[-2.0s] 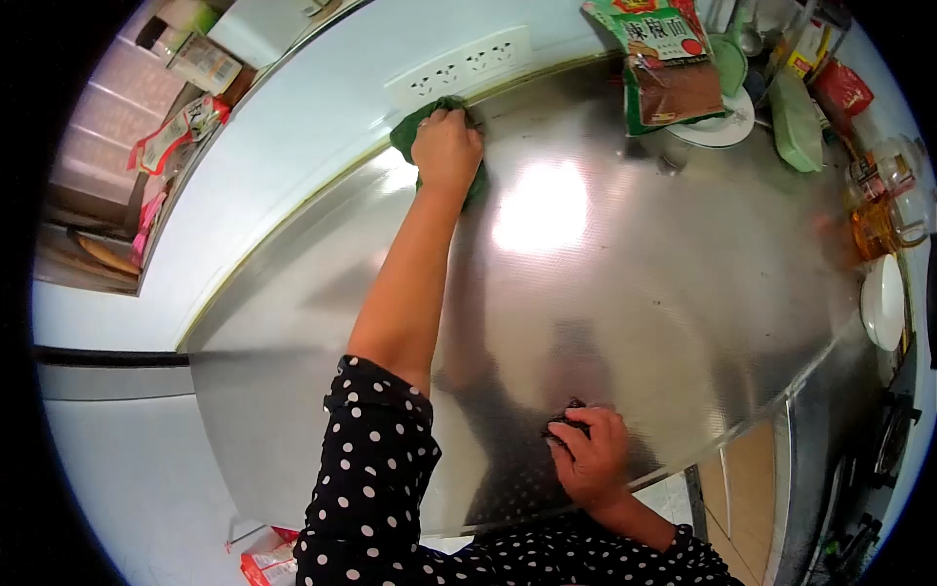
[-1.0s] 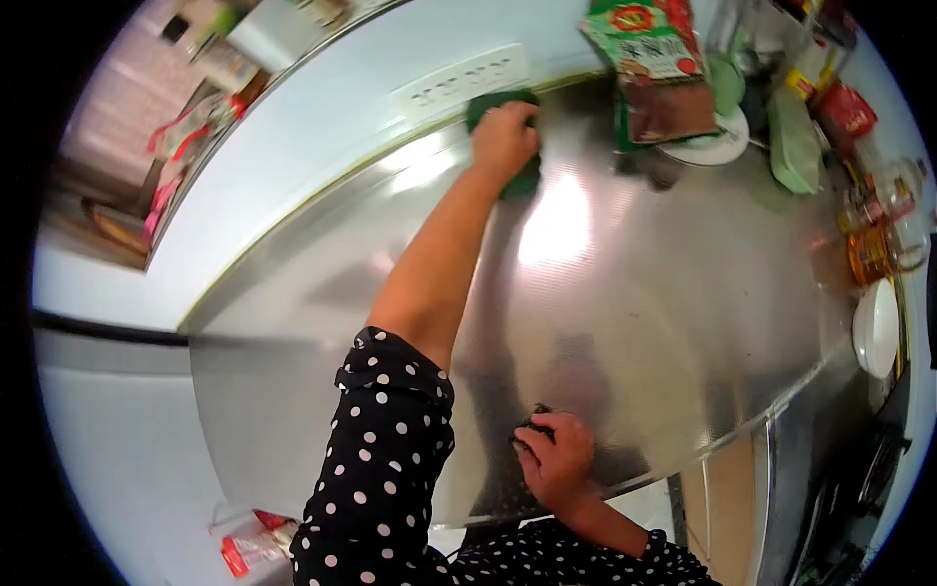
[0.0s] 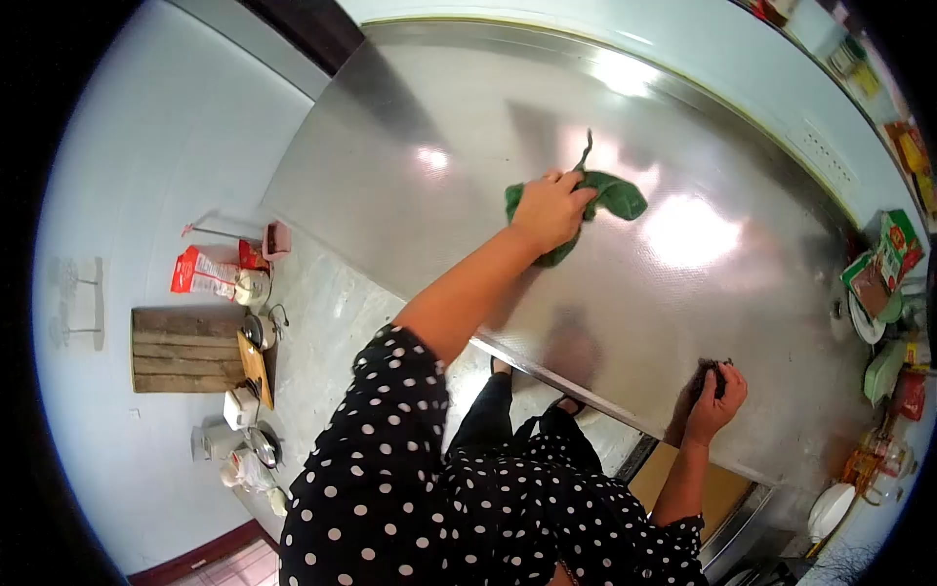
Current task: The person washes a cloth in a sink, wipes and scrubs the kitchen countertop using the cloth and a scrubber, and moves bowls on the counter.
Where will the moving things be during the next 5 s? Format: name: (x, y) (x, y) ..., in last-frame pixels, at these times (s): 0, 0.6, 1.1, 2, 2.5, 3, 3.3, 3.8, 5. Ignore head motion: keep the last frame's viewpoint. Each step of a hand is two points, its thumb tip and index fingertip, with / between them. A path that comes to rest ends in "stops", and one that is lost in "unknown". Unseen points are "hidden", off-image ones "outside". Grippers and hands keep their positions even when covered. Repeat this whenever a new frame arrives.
green cloth: (571, 207) (320, 191) (597, 194) (330, 213) (327, 211) (324, 210) (322, 212) (325, 231) (328, 235)
steel wool scrubber: (713, 378) (712, 378) (714, 376) (376, 173) (341, 158) (339, 146) (344, 153) (276, 214) (285, 219)
left hand: (575, 208)/(588, 190) (323, 179)/(306, 171) (608, 229)/(617, 195) (327, 229)/(325, 211) (321, 229)/(319, 210) (318, 230)/(315, 211) (320, 229)/(315, 209) (325, 237)/(323, 217) (329, 239)/(327, 222)
right hand: (712, 374)/(720, 367) (714, 374)/(723, 366) (714, 374)/(723, 366) (378, 172)/(375, 168) (344, 156)/(343, 158) (339, 144)/(338, 143) (345, 151)/(346, 148) (277, 216)/(277, 214) (285, 222)/(285, 221)

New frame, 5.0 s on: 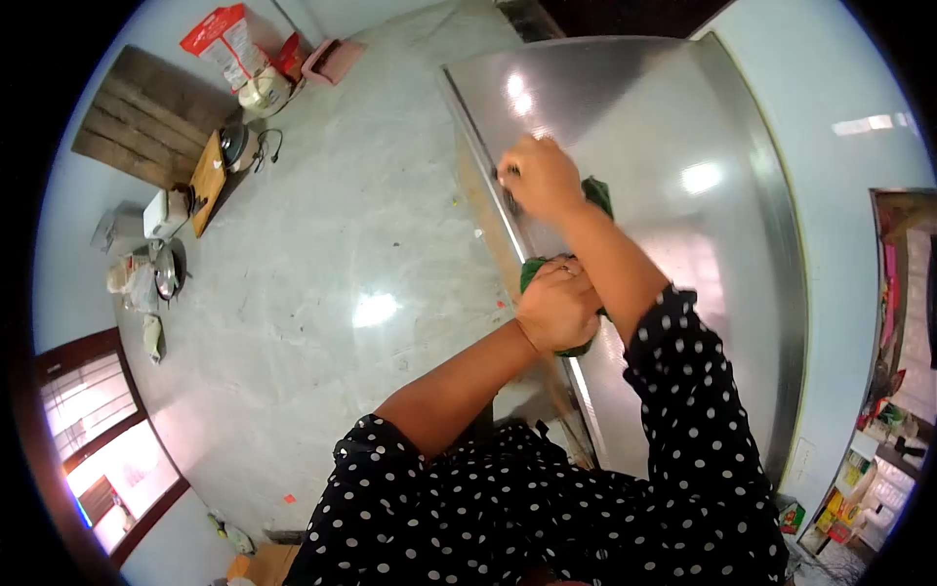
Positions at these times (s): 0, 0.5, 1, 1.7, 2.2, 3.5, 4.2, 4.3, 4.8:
green cloth: (564, 274) (529, 130) (722, 378) (522, 220) (502, 197) (617, 566) (649, 498) (651, 524) (659, 574)
steel wool scrubber: (509, 173) (732, 382) (722, 479) (725, 504) (711, 497) (669, 580) outside outside outside
left hand: (589, 315)/(605, 293) (526, 110)/(523, 85) (723, 400)/(737, 379) (511, 216)/(499, 190) (521, 178)/(505, 182) (638, 560)/(633, 559) (625, 504)/(637, 513) (629, 533)/(641, 538) (659, 571)/(670, 572)
right hand: (506, 177)/(506, 174) (739, 370)/(738, 369) (734, 474)/(735, 470) (741, 497)/(743, 492) (728, 489)/(729, 482) (681, 582)/(684, 575) outside outside outside

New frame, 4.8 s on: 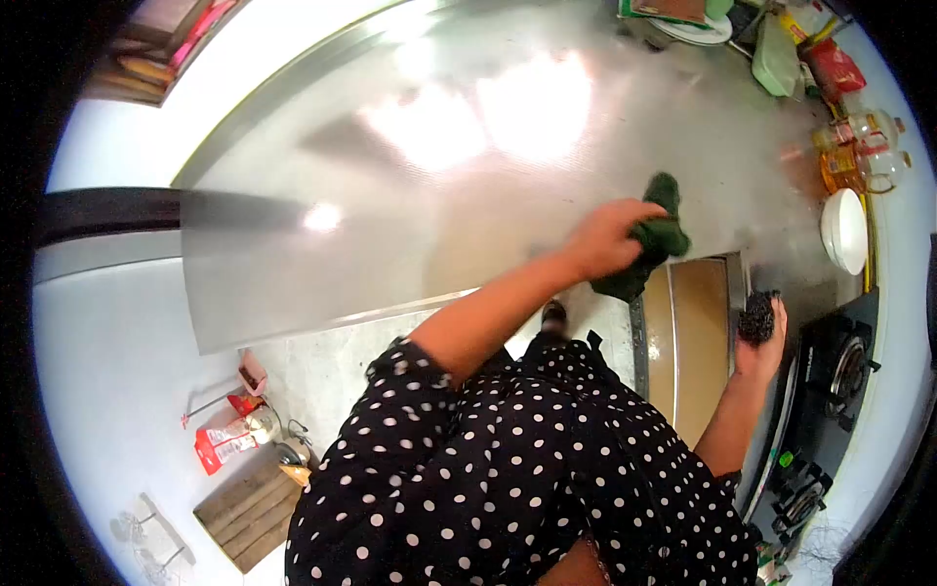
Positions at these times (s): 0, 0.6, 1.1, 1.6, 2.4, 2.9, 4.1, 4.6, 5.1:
green cloth: (647, 242) (311, 214) (289, 188) (239, 237) (427, 134) (322, 203) (425, 198) (710, 205) (747, 153)
steel wool scrubber: (757, 318) (717, 295) (688, 300) (683, 307) (706, 308) (720, 307) (718, 310) (745, 334) (779, 324)
left hand: (638, 241)/(660, 214) (347, 200)/(305, 192) (291, 181)/(270, 175) (230, 232)/(221, 238) (421, 113)/(429, 104) (321, 200)/(311, 190) (426, 223)/(410, 186) (718, 234)/(726, 191) (754, 138)/(744, 133)
right hand: (774, 304)/(774, 294) (733, 281)/(735, 274) (704, 281)/(707, 275) (699, 289)/(705, 283) (721, 291)/(723, 282) (737, 289)/(737, 283) (732, 298)/(735, 293) (757, 328)/(759, 325) (787, 317)/(788, 314)

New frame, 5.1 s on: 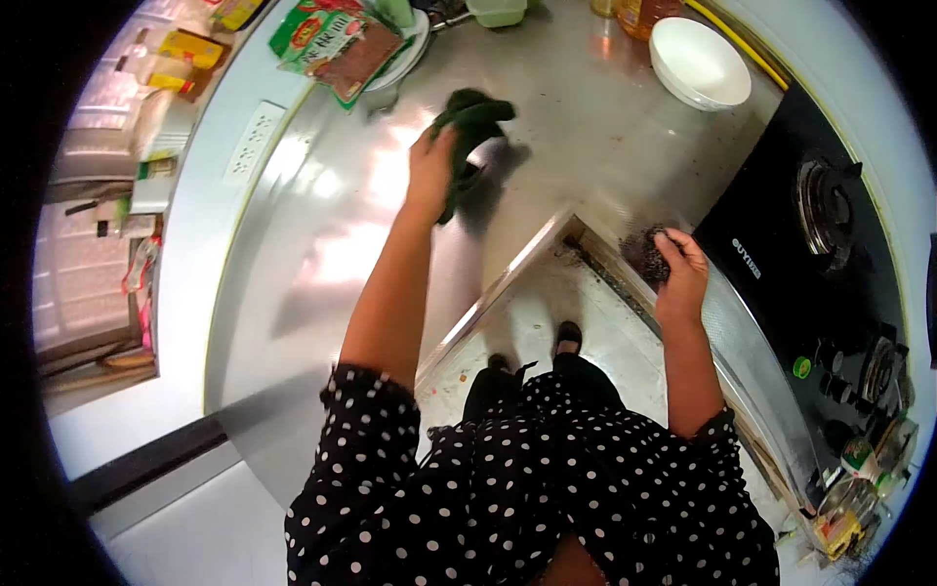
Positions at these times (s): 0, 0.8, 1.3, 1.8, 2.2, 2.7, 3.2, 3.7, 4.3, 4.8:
green cloth: (468, 139) (455, 160) (528, 87) (298, 264) (286, 198) (340, 118) (289, 222) (344, 197) (345, 257) (285, 277)
steel wool scrubber: (656, 253) (646, 237) (651, 240) (654, 239) (656, 238) (656, 237) (662, 246) (658, 240) (552, 179) (321, 182)
left hand: (450, 127)/(456, 123) (507, 193)/(476, 146) (561, 115)/(554, 85) (307, 268)/(285, 260) (289, 191)/(279, 182) (345, 97)/(343, 89) (292, 230)/(286, 218) (367, 205)/(352, 183) (358, 276)/(344, 250) (298, 280)/(282, 271)
right hand: (659, 238)/(662, 232) (652, 222)/(655, 216) (658, 222)/(661, 216) (661, 219)/(665, 212) (668, 220)/(673, 215) (668, 221)/(674, 215) (676, 229)/(680, 222) (671, 221)/(673, 214) (551, 157)/(558, 147) (322, 187)/(321, 184)

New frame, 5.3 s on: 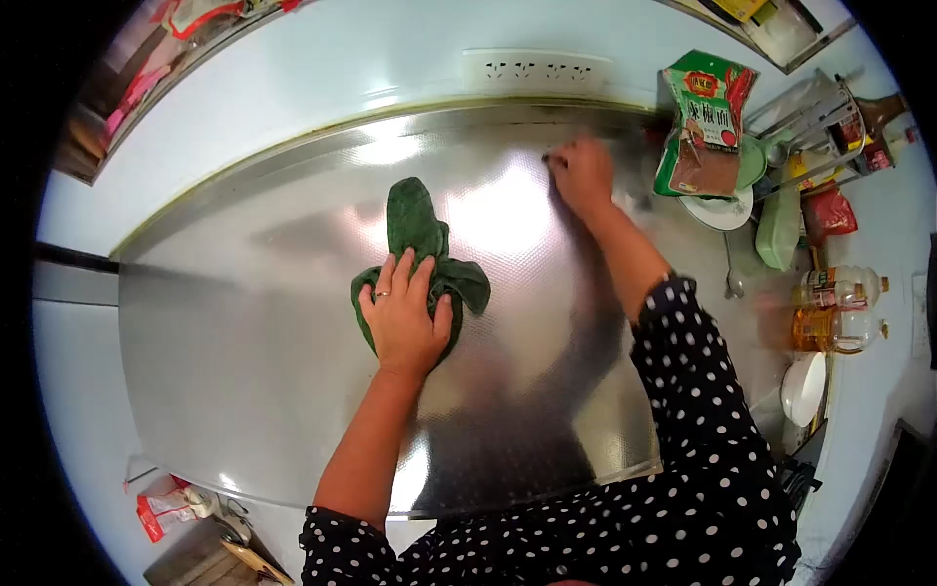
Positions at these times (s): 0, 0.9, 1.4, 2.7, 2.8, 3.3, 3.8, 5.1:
steel wool scrubber: (553, 161) (550, 186) (560, 144) (571, 131) (556, 157) (555, 134) (560, 133) (565, 141)
right hand: (555, 163)/(556, 158) (554, 190)/(548, 183) (560, 148)/(556, 139) (570, 146)/(576, 129) (565, 161)/(567, 142) (560, 142)/(561, 122) (564, 142)/(567, 124) (569, 151)/(577, 135)

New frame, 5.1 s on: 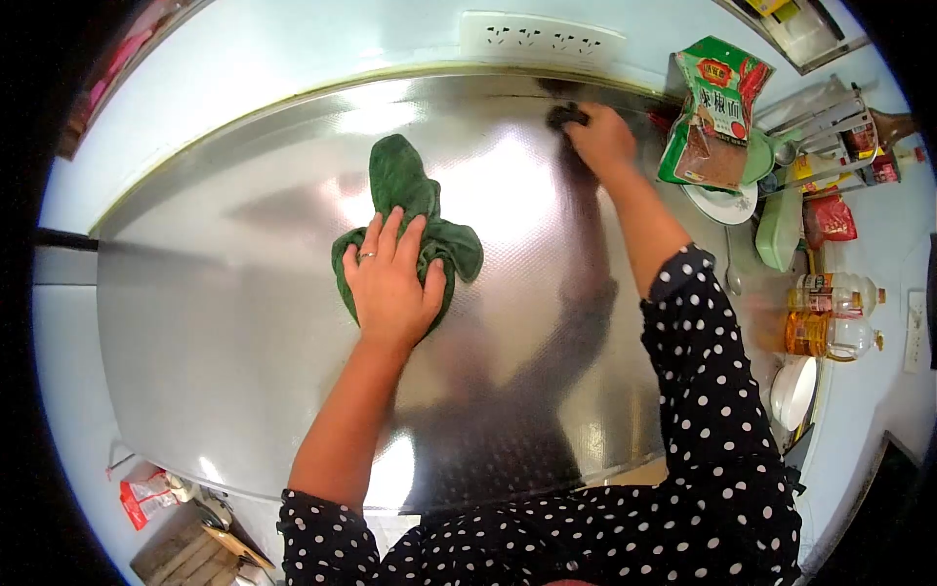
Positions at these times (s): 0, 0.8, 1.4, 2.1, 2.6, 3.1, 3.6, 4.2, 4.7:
green cloth: (406, 233) (586, 149) (743, 389) (739, 473) (768, 450) (751, 449) (699, 415) (713, 408) (735, 409)
steel wool scrubber: (567, 117) (691, 388) (710, 484) (695, 547) (684, 559) (677, 564) (679, 562) (687, 578) (684, 585)
left hand: (429, 264)/(417, 220) (582, 156)/(589, 126) (714, 397)/(737, 377) (704, 477)/(724, 467) (751, 456)/(762, 451) (725, 447)/(742, 435) (669, 407)/(691, 386) (687, 402)/(706, 379) (767, 424)/(783, 399)
right hand: (570, 127)/(579, 112) (685, 398)/(695, 382) (702, 492)/(715, 480) (687, 551)/(701, 545) (677, 563)/(689, 558) (670, 566)/(681, 563) (672, 565)/(686, 559) (681, 580)/(693, 576) outside/(689, 584)

